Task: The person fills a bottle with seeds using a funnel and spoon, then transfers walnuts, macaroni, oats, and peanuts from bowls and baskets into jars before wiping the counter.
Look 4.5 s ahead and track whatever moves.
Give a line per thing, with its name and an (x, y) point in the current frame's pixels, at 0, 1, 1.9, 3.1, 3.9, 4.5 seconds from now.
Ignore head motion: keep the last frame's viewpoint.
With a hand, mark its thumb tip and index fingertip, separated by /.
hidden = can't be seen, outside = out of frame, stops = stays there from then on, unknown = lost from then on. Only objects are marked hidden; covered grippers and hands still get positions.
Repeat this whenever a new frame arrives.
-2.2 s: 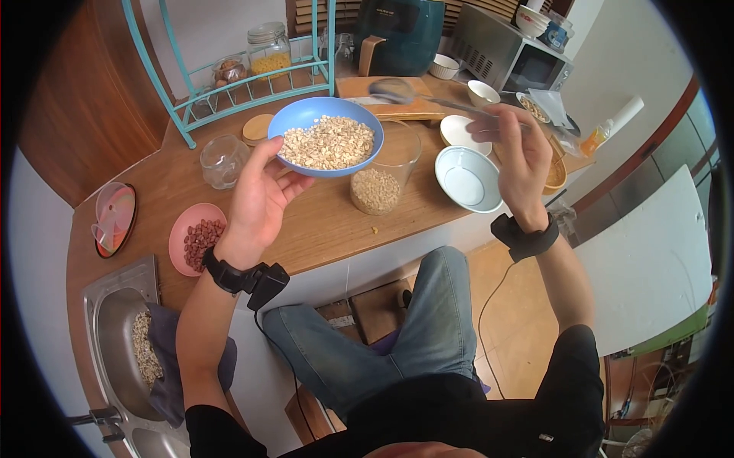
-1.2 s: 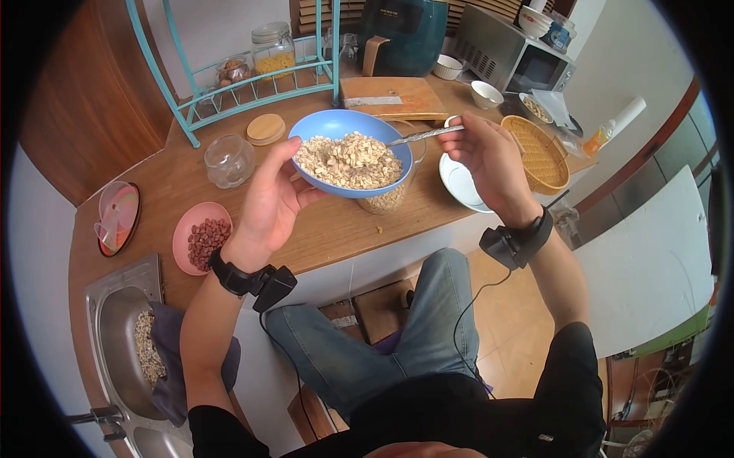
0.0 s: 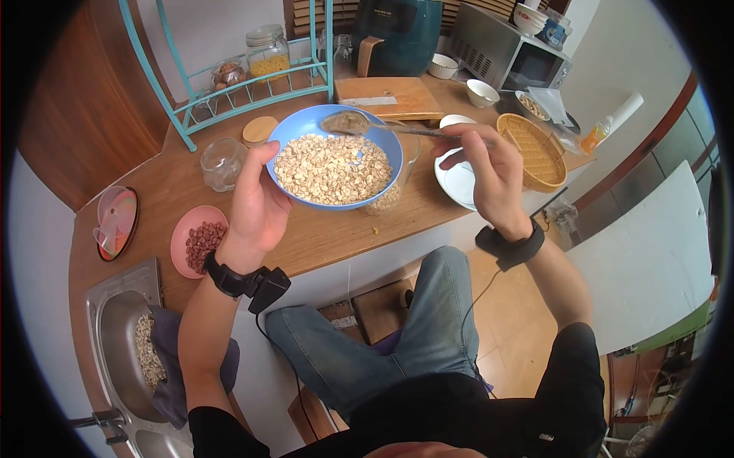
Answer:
blue plastic bowl: (335, 157) (329, 156) (324, 157) (311, 150) (337, 162) (347, 173)
metal spoon: (390, 127) (414, 118) (403, 138) (431, 122) (371, 159) (395, 153)
left hand: (272, 140)/(299, 131) (269, 136)/(297, 134) (265, 140)/(290, 131) (252, 135)/(280, 133) (277, 141)/(304, 139) (284, 142)/(317, 148)
right hand: (469, 136)/(446, 132) (485, 111)/(468, 115) (487, 116)/(465, 122) (493, 111)/(477, 116) (451, 144)/(424, 152) (470, 128)/(452, 136)

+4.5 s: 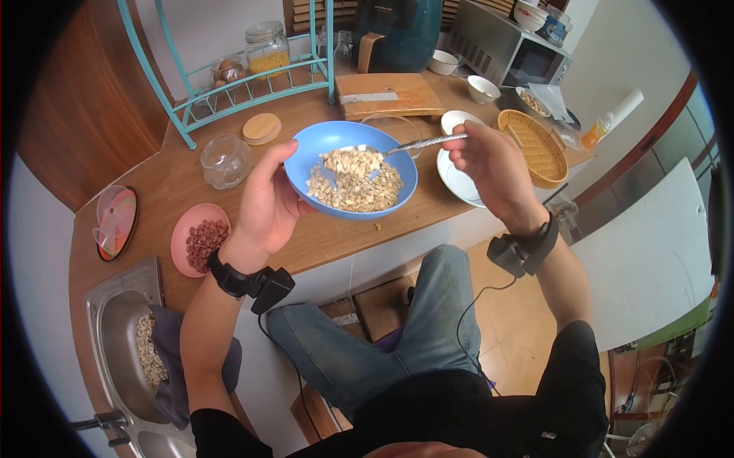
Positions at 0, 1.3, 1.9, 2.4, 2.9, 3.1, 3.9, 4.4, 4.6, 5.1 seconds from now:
blue plastic bowl: (351, 169) (338, 177) (332, 175) (332, 176) (329, 175) (332, 177) (345, 185) (322, 168) (314, 163) (322, 175)
metal spoon: (399, 149) (375, 156) (397, 157) (402, 171) (407, 174) (410, 154) (383, 194) (417, 139) (435, 119) (402, 150)
left hand: (287, 138)/(320, 144) (278, 140)/(310, 137) (276, 139)/(308, 134) (276, 139)/(308, 136) (274, 138)/(304, 134) (277, 138)/(308, 136) (290, 145)/(321, 147) (267, 137)/(297, 134) (259, 135)/(286, 129) (273, 138)/(300, 136)
right hand: (474, 125)/(456, 132) (458, 166)/(437, 162) (471, 180)/(458, 174) (475, 187)/(458, 180) (487, 180)/(469, 177) (493, 170)/(476, 166) (454, 148)/(436, 161) (489, 118)/(472, 123) (502, 105)/(486, 110) (472, 169)/(464, 161)

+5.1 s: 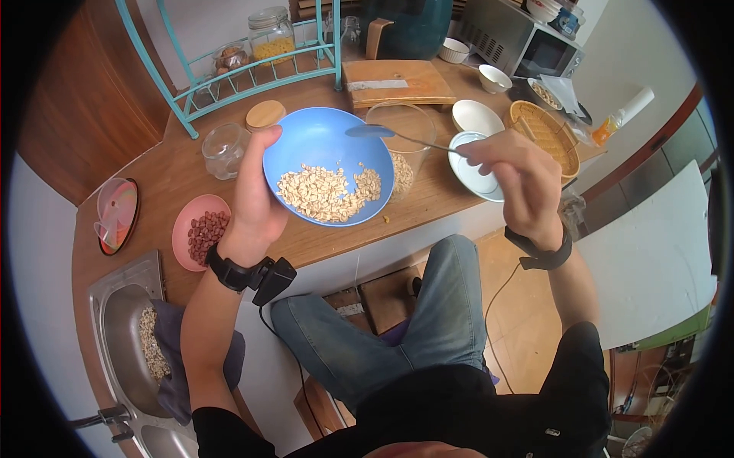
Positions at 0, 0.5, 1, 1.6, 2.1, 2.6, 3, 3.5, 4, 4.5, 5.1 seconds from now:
blue plastic bowl: (328, 166) (335, 178) (352, 186) (334, 172) (344, 173) (338, 171) (351, 184) (344, 185) (356, 185) (349, 183) (342, 182)
metal spoon: (415, 141) (421, 171) (392, 194) (449, 99) (406, 141) (391, 189) (395, 185) (443, 111) (382, 164) (386, 213) (402, 210)
left hand: (275, 126)/(305, 124) (285, 129)/(318, 132) (295, 134)/(335, 140) (282, 131)/(314, 130) (285, 132)/(323, 130) (283, 132)/(316, 129) (295, 136)/(332, 141) (293, 136)/(331, 143) (302, 137)/(335, 142) (298, 135)/(330, 140) (291, 132)/(327, 135)
right hand: (490, 163)/(482, 154) (488, 104)/(472, 131) (468, 146)/(449, 163) (524, 93)/(504, 97) (501, 154)/(474, 148) (482, 168)/(454, 177) (479, 156)/(461, 165) (517, 106)/(495, 110) (467, 203)/(452, 187) (466, 264)/(459, 232) (482, 253)/(477, 230)

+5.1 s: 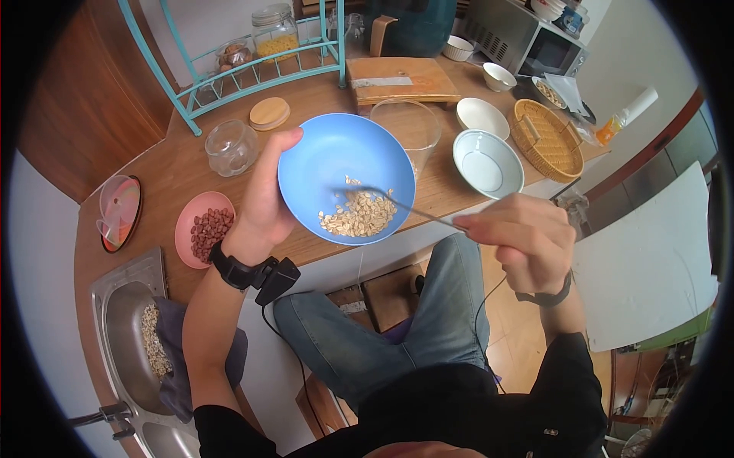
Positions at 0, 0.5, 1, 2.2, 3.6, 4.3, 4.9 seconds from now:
blue plastic bowl: (346, 179) (347, 178) (347, 178) (360, 87) (449, 80) (329, 97) (306, 153)
metal spoon: (407, 207) (414, 196) (433, 168) (442, 94) (475, 155) (515, 117) (498, 130)
left hand: (295, 129)/(331, 132) (294, 130)/(331, 132) (295, 130)/(333, 130) (311, 61)/(315, 56) (443, 95)/(437, 42) (290, 101)/(294, 104) (282, 172)/(279, 170)
right hand: (488, 252)/(483, 228) (483, 248)/(481, 224) (517, 191)/(505, 186) (526, 96)/(498, 96) (517, 171)/(519, 167) (545, 128)/(536, 123) (526, 149)/(522, 144)

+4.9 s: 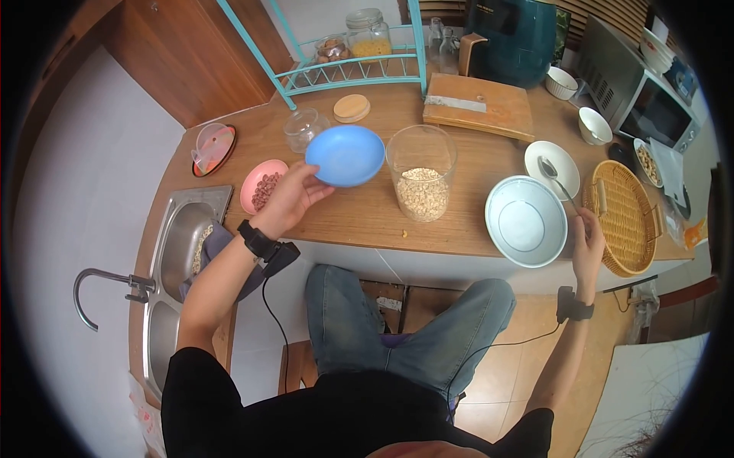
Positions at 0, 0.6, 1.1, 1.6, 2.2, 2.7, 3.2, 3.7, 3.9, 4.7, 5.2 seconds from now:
blue plastic bowl: (345, 156) (356, 173) stops
tall clear glass jar: (421, 175) (421, 175) (421, 175) (424, 167) (417, 176) (408, 187) (420, 183) (430, 185) (428, 166) outside (413, 33)
round wooden lid: (351, 108) (351, 108) (356, 101) (362, 102) (410, 99) (409, 151) (420, 142) (436, 147) (426, 125) outside (413, 4)
left hand: (316, 166)/(321, 163) (330, 184)/(321, 164) (362, 112)/(349, 93) (373, 110)/(351, 90) (403, 109)/(387, 46) (407, 178)/(402, 125) (415, 165)/(427, 128) (441, 188)/(445, 123) (438, 161)/(433, 95) outside (427, 16)/outside
right hand: (581, 219)/(580, 211) (489, 247)/(488, 236) (446, 211)/(469, 187) (433, 206)/(461, 178) (422, 157)/(449, 102) (414, 182)/(421, 143) (409, 187)/(423, 144) (439, 225)/(471, 188) (450, 221)/(473, 189) (448, 212)/(468, 188) (445, 211)/(464, 186)

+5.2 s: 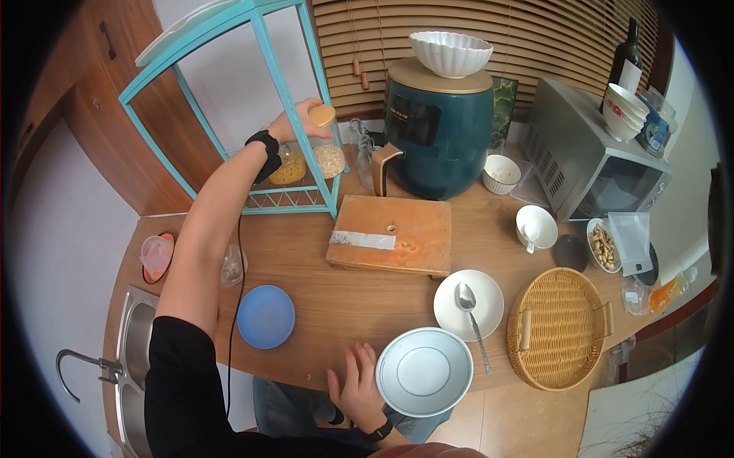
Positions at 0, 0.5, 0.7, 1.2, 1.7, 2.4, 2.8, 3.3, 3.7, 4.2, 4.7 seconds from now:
metal spoon: (474, 322) (474, 322) (474, 322) (474, 322) (474, 322) (467, 315) (335, 336) (339, 351) (331, 344) (337, 327) (342, 329)
small round glass jar: (232, 266) (232, 266) (232, 266) (232, 266) (223, 266) (332, 334) (332, 341) stops
pink bowl of peanuts: (194, 316) (194, 316) (194, 316) (194, 316) (194, 316) (194, 316) (194, 316) (200, 312) (201, 299) (258, 333) (278, 326)
left hand: (330, 135)/(320, 103) (287, 124)/(281, 102) (214, 181)/(216, 164) (211, 299)/(192, 263) (232, 267)/(211, 239) (328, 368)/(324, 316) (299, 361)/(278, 307) (185, 304)/(182, 299) (182, 296)/(186, 294) (223, 333)/(233, 322) (241, 329)/(251, 315)
right hand: (334, 371)/(350, 352) (328, 368)/(346, 349) (326, 371)/(344, 353) (283, 382)/(292, 359) (494, 373)/(510, 359) (484, 366)/(486, 365) (355, 378)/(369, 376) (348, 369)/(361, 371) (332, 354)/(340, 352) (353, 349)/(345, 340) (361, 357)/(353, 346)

